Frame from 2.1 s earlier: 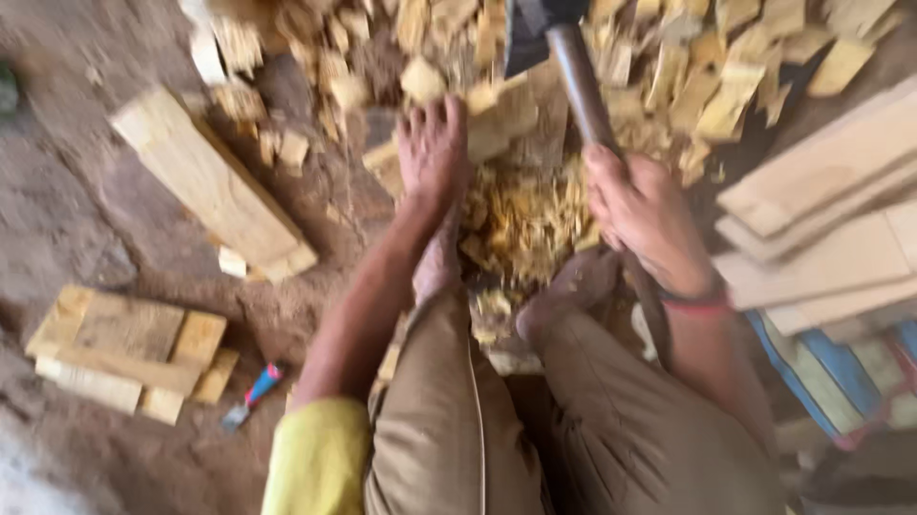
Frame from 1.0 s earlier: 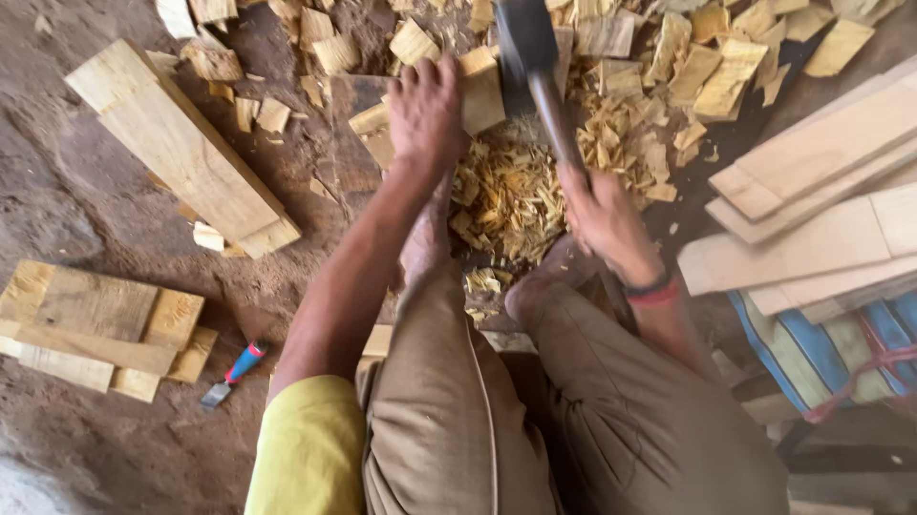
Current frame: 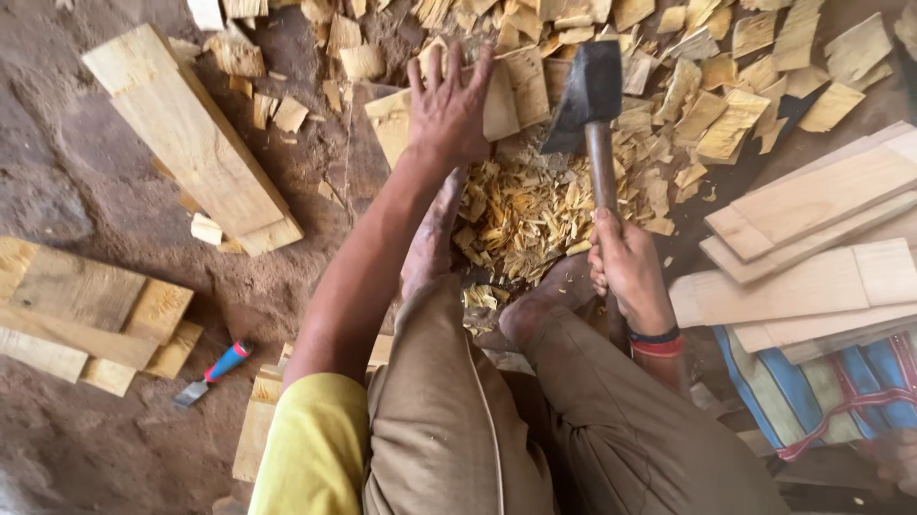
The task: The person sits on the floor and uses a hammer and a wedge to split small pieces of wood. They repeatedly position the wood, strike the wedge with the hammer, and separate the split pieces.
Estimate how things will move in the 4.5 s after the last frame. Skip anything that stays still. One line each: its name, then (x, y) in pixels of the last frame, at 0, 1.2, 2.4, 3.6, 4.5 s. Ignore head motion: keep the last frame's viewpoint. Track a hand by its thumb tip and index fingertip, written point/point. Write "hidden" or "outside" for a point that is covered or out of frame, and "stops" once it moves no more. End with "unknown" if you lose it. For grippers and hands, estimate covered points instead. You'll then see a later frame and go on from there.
hatchet with dark steel head and wooden handle: (600, 160) (599, 130) (604, 137) (601, 146) (598, 153)
short pale notched wooden plank: (457, 106) (341, 69) (387, 131) (298, 164) (325, 153)
left hand: (500, 160)/(481, 52) (393, 122)/(276, 24) (429, 170)/(356, 82) (247, 196)/(236, 189) (304, 233)/(292, 187)
right hand: (602, 215)/(595, 243) (607, 184)/(614, 200) (609, 196)/(616, 183) (604, 196)/(615, 204) (601, 203)/(610, 219)

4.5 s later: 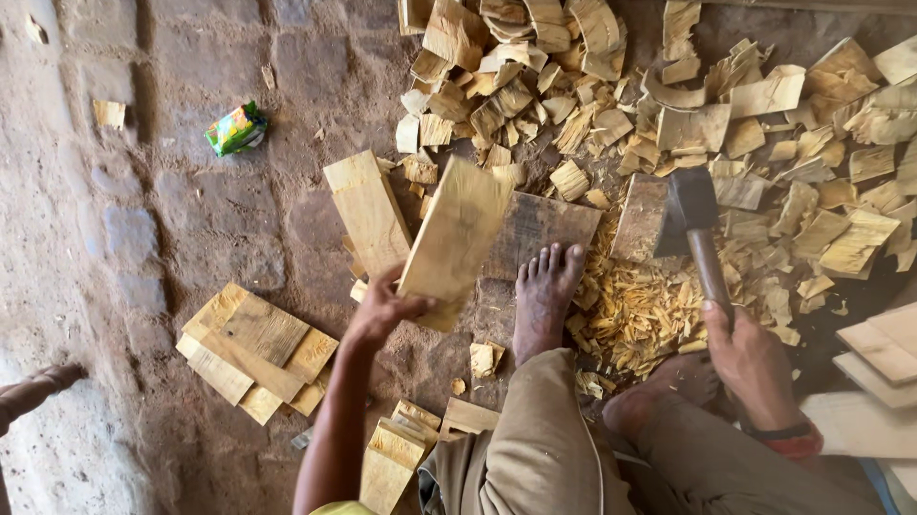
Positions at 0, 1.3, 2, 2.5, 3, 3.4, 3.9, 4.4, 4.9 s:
hatchet with dark steel head and wooden handle: (706, 260) (716, 257) (664, 278) (657, 267) (671, 237) (817, 207) (780, 223) (712, 228) (673, 250)
short pale notched wooden plank: (454, 240) (578, 194) (542, 217) (550, 224) (556, 225) (563, 220) (569, 220) (568, 221) (558, 222)
left hand: (428, 304)/(422, 265) (627, 271)/(629, 283) (560, 246)/(575, 187) (567, 242)/(576, 185) (553, 239)/(571, 195) (554, 236)/(572, 192) (570, 234)/(584, 191) (574, 235)/(577, 183) (550, 242)/(572, 194)
right hand: (711, 308)/(720, 326) (721, 303)/(734, 319) (669, 332)/(673, 345) (655, 336)/(659, 347) (669, 309)/(669, 326) (785, 328)/(763, 331) (761, 326)/(737, 333) (706, 302)/(692, 317) (674, 309)/(666, 325)

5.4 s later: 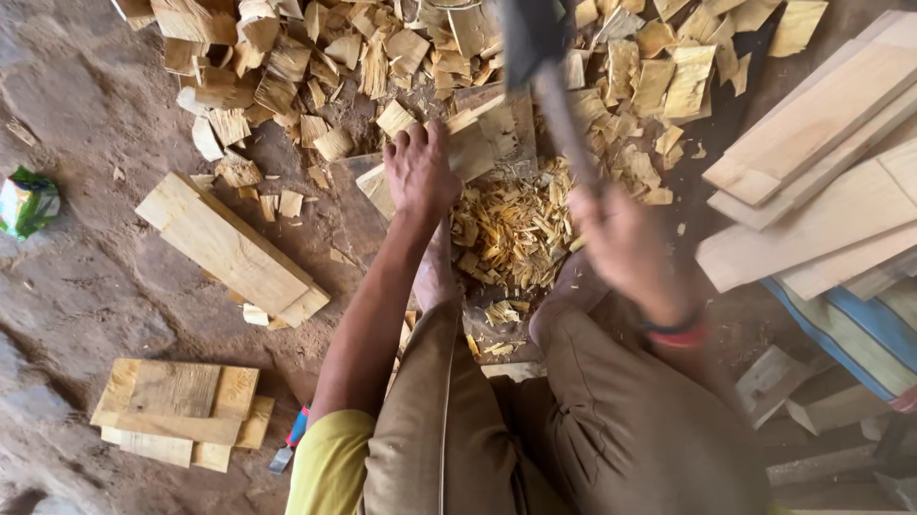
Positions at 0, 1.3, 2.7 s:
hatchet with dark steel head and wooden handle: (559, 107) (545, 136) (573, 141)
short pale notched wooden plank: (436, 156) (448, 150) (351, 140)
left hand: (439, 179)/(433, 126) (453, 165)/(454, 107) (303, 140)/(353, 99)

